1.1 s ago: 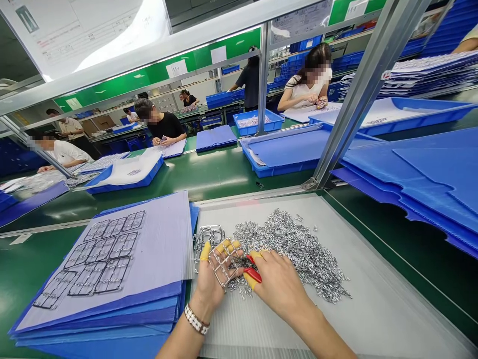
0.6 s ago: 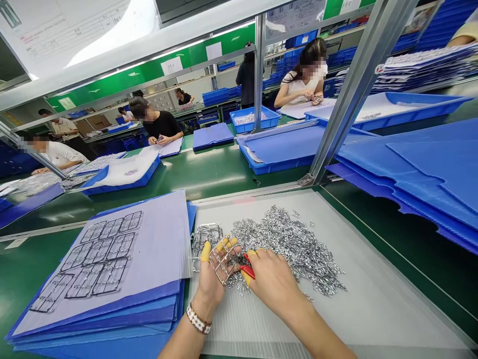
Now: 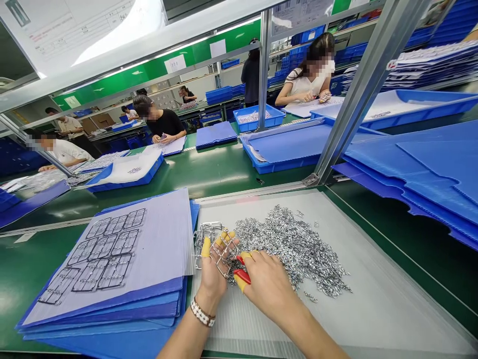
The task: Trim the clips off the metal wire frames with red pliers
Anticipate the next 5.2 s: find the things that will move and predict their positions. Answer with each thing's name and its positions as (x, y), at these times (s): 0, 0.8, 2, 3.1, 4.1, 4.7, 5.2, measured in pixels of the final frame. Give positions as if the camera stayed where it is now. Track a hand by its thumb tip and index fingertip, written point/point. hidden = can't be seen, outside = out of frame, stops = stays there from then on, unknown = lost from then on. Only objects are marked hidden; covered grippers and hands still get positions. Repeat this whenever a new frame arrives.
red pliers: (240, 270) (254, 239) (239, 265) (248, 260) (253, 266) (247, 265) (244, 271)
metal wire frame with clips: (223, 254) hidden (226, 264) (230, 266) (226, 259) (229, 260) (226, 257)
left hand: (209, 236)/(227, 231) (250, 275)/(239, 239) (213, 240)/(228, 233) (217, 242)/(235, 238) (209, 237)/(231, 234) (216, 239)/(232, 235) (208, 235)/(228, 231)
right hand: (243, 271)/(243, 264) (243, 243)/(243, 237) (236, 268)/(237, 259) (248, 261)/(249, 255) (253, 266)/(256, 264) (253, 266)/(253, 262) (246, 272)/(245, 266)

